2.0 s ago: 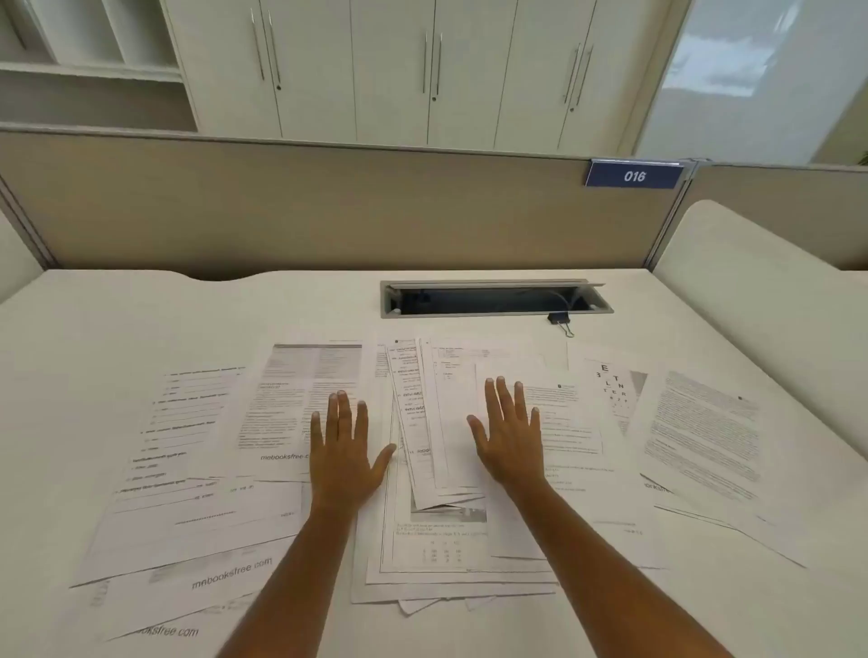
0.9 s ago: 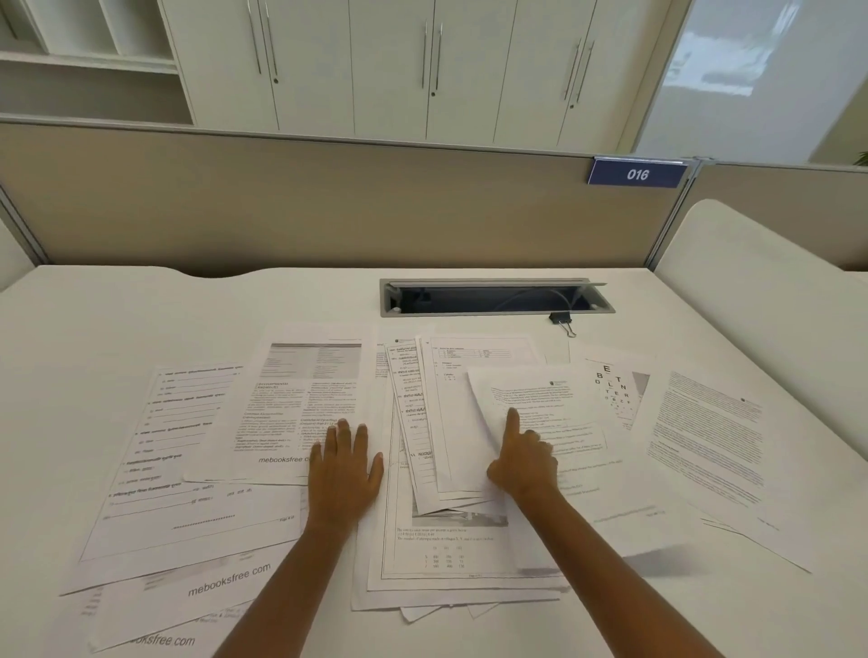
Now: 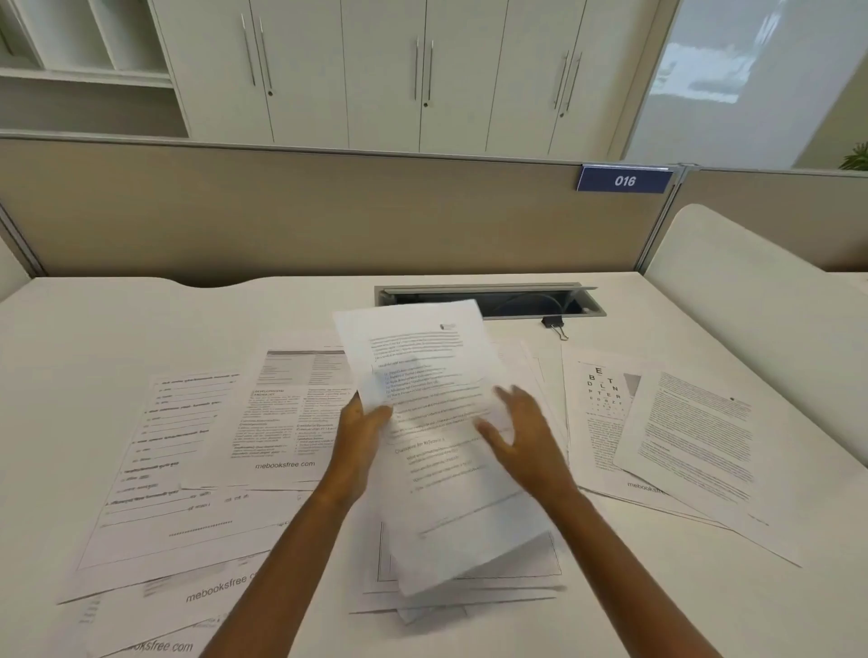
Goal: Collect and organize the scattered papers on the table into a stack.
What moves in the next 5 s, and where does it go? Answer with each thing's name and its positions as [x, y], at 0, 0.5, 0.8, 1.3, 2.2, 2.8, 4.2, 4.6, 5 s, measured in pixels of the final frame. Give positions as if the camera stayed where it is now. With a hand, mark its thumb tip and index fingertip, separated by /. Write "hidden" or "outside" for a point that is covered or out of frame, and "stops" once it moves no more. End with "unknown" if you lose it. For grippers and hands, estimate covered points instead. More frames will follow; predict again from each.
stack of white papers: [452, 414] [452, 414] [457, 398] [434, 336] [454, 419] [476, 399] [340, 399] [400, 404] [419, 409]
sheet with short paragraphs and logo: [441, 441] [564, 370] [540, 415] [552, 404] [535, 430] [557, 392] hidden hidden hidden
questionnaire sheet with bold headings: [404, 416] [404, 416] [404, 416] [404, 416] hidden hidden [466, 280] [380, 391] [398, 406]
left hand: [391, 404]/[396, 377] [406, 434]/[420, 440] [439, 445]/[435, 445] [379, 349]/[380, 336] [384, 431]/[379, 414] [411, 427]/[408, 417] [306, 428]/[302, 418] [355, 411]/[378, 409] [352, 429]/[362, 436]
right hand: [472, 420]/[492, 387] [601, 432]/[604, 439] [586, 452]/[588, 459] [600, 454]/[606, 446] [539, 481]/[528, 469] [531, 433]/[528, 422] [512, 367]/[510, 337] [401, 488]/[391, 464] [486, 393]/[505, 388]

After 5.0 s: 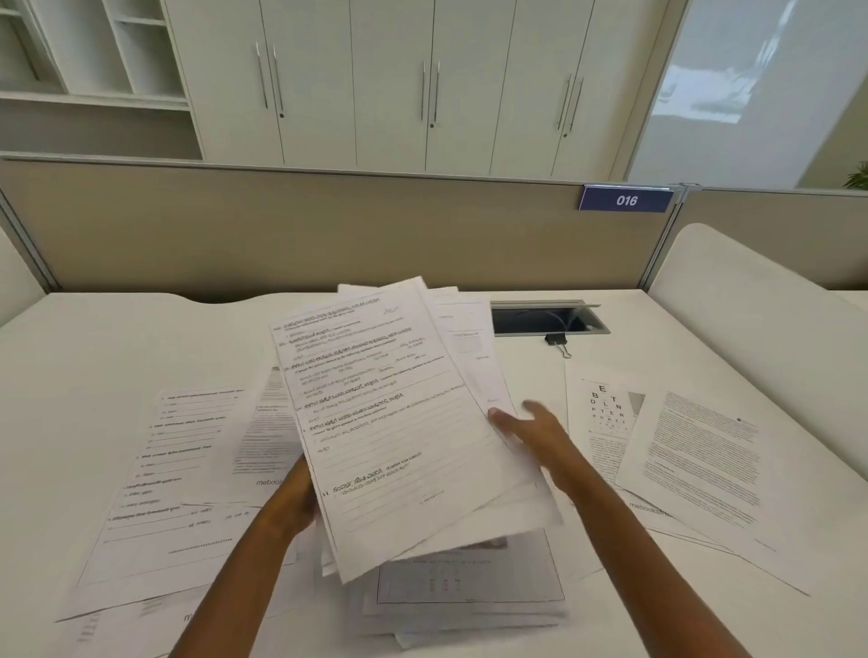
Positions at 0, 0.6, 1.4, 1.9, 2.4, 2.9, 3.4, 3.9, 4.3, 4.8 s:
stack of white papers: [420, 427] [429, 378] [416, 431] [423, 450] [428, 463] [437, 482] [441, 480] [441, 485] [439, 479] [439, 350]
questionnaire sheet with bold headings: [400, 423] [425, 381] [416, 435] [424, 451] [429, 464] hidden hidden hidden hidden hidden
sheet of dense text: [705, 461] [705, 461] [683, 458] [661, 449] [621, 436] [428, 450] [431, 463] [422, 470] hidden hidden
sheet with eye chart: [610, 437] [610, 437] [610, 437] [610, 437] [610, 437] [610, 437] [617, 440] [502, 419] [448, 458] [447, 348]
left hand: [354, 446]/[364, 453] [384, 418]/[372, 369] [373, 425]/[372, 409] [378, 445]/[377, 428] [384, 457]/[384, 438] [387, 444]/[388, 436] [386, 469]/[383, 444] [386, 466]/[383, 444] [387, 463]/[382, 443] [379, 390]/[379, 372]
right hand: [488, 411]/[507, 406] [478, 423]/[485, 391] [573, 464]/[624, 449] [575, 469]/[618, 446] [596, 447]/[581, 415] [421, 544]/[402, 520] [546, 478]/[575, 460] [495, 453]/[486, 427] [381, 504]/[403, 475] [507, 395]/[515, 388]

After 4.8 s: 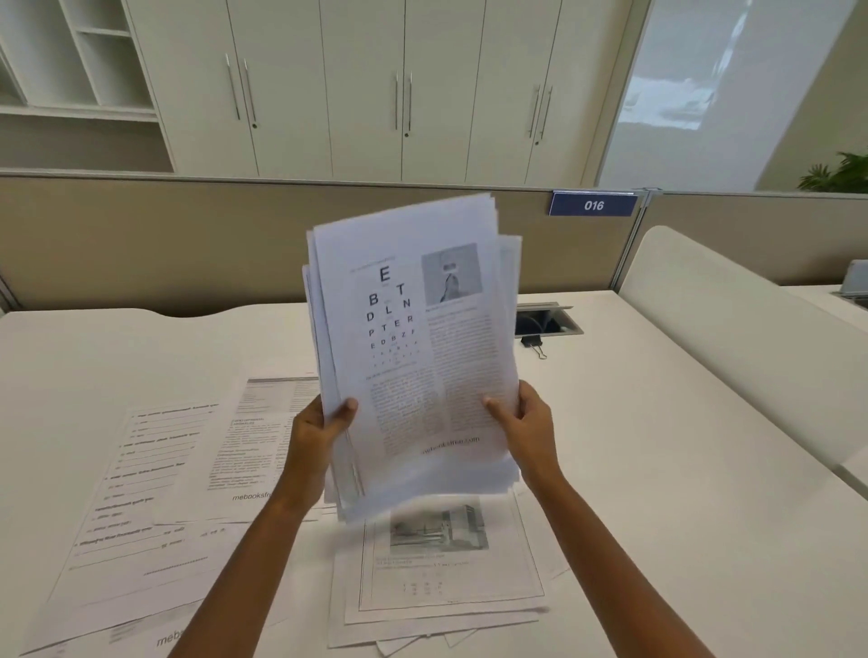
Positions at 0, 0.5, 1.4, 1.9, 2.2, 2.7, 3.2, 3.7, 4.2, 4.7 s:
stack of white papers: [414, 355] [396, 393] [336, 436] [403, 460] [361, 453] [349, 446] [347, 451] [348, 453] [347, 458] [415, 461]
sheet with eye chart: [414, 353] [395, 398] [339, 433] [325, 408] [287, 413] [271, 417] [266, 419] [269, 417] [273, 413] hidden
worksheet with two photos: [442, 522] [442, 522] [564, 327] [424, 437] [388, 430] [377, 423] [372, 428] [376, 431] [376, 439] hidden
few text sheets with logo: hidden hidden [432, 544] [432, 544] [432, 544] [434, 522] [440, 525] [456, 503] [548, 320] [432, 438]
left hand: [354, 397]/[354, 379] [349, 408]/[344, 400] [291, 439]/[287, 429] [358, 466]/[369, 460] [315, 455]/[325, 457] [307, 452]/[320, 450] [301, 458]/[314, 456] [301, 460]/[313, 458] [301, 459]/[311, 451] [348, 461]/[356, 454]
right hand: [482, 397]/[489, 390] [468, 485]/[516, 449] [607, 361]/[614, 368] [483, 414]/[487, 431] [478, 488]/[526, 469] [463, 504]/[513, 467] [467, 502]/[534, 467] [495, 494]/[524, 468] [612, 349]/[615, 341] [481, 438]/[489, 416]

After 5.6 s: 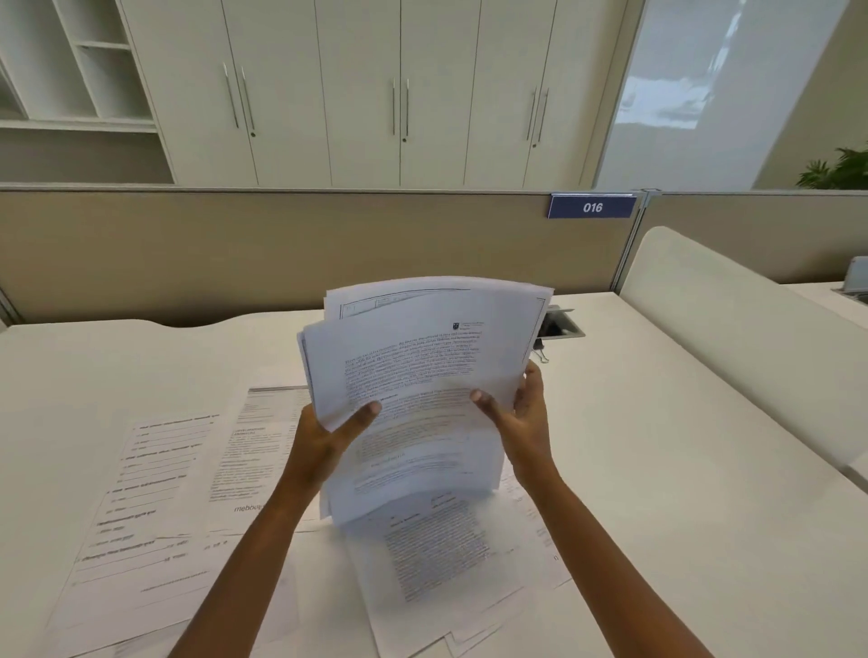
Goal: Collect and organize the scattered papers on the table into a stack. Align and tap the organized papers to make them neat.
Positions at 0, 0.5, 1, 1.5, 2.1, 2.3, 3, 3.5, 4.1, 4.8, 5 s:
stack of white papers: [418, 400] [412, 397] [420, 399] [414, 408] [414, 407] [412, 403] [403, 406] [401, 445] [351, 416] [353, 438] [377, 450]
few text sheets with logo: [418, 407] [417, 401] [428, 409] [417, 418] [417, 411] [415, 407] [403, 412] [372, 418] [353, 423] [354, 445] [368, 456]
sheet with dark text block: [437, 549] [437, 549] [437, 549] [437, 549] [437, 549] [437, 549] [437, 549] [437, 549] [426, 543] [542, 316] [462, 357]
sheet with three round scan images: hidden hidden hidden hidden hidden hidden hidden hidden [498, 465] [665, 303] [560, 336]
left hand: [383, 410]/[366, 377] [378, 457]/[360, 426] [367, 391]/[359, 369] [340, 269]/[343, 268] [328, 360]/[296, 321] [343, 425]/[334, 393] [353, 461]/[338, 435] [317, 453]/[327, 446] [315, 455]/[311, 443] [311, 476]/[308, 462] [339, 479]/[343, 467]
right hand: [471, 392]/[501, 355] [481, 429]/[478, 417] [487, 401]/[484, 383] [480, 403]/[485, 381] [483, 411]/[478, 401] [480, 406]/[476, 397] [466, 435]/[462, 414] [487, 506]/[539, 472] [492, 511]/[521, 476] [617, 355]/[630, 344] [541, 391]/[549, 376]

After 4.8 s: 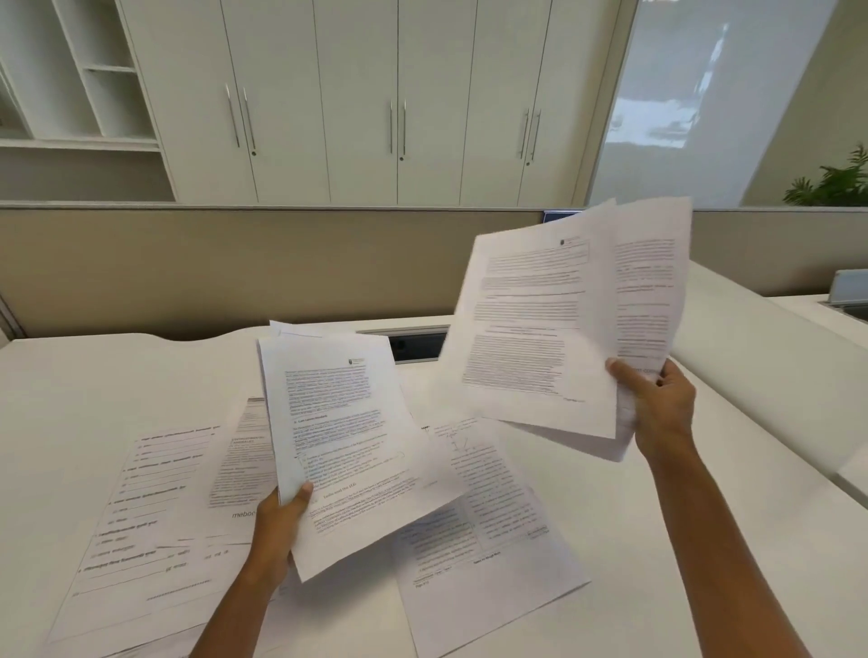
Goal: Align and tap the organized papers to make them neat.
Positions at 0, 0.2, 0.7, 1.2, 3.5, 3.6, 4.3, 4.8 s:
stack of white papers: [353, 448] [376, 459] [391, 457] [383, 461] [410, 399] [417, 425] [446, 456] [453, 453]
few text sheets with logo: [355, 450] [369, 459] [323, 434] [312, 437] hidden hidden hidden hidden
sheet with dark text block: [532, 326] [458, 364] [413, 434] [398, 441] [409, 399] [416, 421] [443, 448] [450, 446]
sheet with three round scan images: [644, 312] [549, 344] [520, 367] [567, 251] [417, 561] [417, 561] [417, 561] [422, 567]
left hand: [311, 485]/[308, 472] [339, 488]/[343, 476] [351, 488]/[359, 477] [343, 495]/[348, 478] [249, 483]/[292, 444] [258, 487]/[301, 448] [368, 613]/[348, 497] [376, 594]/[348, 510]
right hand: [606, 364]/[619, 353] [535, 400]/[542, 385] [553, 365]/[553, 379] [619, 307]/[616, 321] [453, 393]/[456, 385] [457, 406]/[457, 400] [495, 434]/[500, 433] [503, 431]/[508, 429]

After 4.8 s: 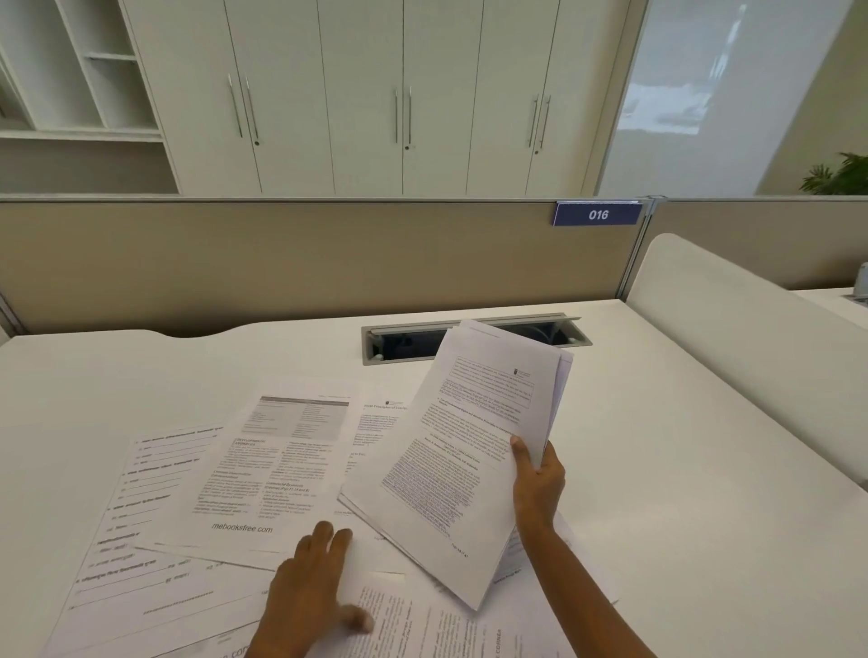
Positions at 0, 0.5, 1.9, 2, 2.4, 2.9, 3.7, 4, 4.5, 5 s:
stack of white papers: [464, 459] [469, 458] [513, 425] [514, 427] [508, 428] [543, 403] [454, 531] [446, 530] [438, 483] [425, 407]
sheet with dark text block: [464, 459] [469, 458] [513, 425] [514, 427] [508, 428] [543, 403] [468, 592] [457, 618] [443, 607] hidden
sheet with three round scan images: [441, 624] [440, 630] [457, 604] [453, 603] [436, 597] [417, 530] [458, 475] [439, 503] [442, 456] [430, 413]
left hand: [384, 608]/[354, 518] [377, 606]/[357, 557] outside/[452, 525] [476, 593]/[451, 566] outside/[471, 573] [399, 565]/[433, 530] [401, 463]/[412, 466] [373, 494]/[394, 474] [378, 456]/[339, 431] [385, 408]/[366, 371]
right hand: [516, 437]/[521, 433] [521, 439]/[528, 436] [560, 423]/[569, 422] [559, 423]/[568, 422] [555, 424]/[564, 424] [588, 418]/[596, 420] [492, 476]/[487, 468] [500, 462]/[480, 474] [486, 452]/[486, 436] [494, 386]/[522, 350]

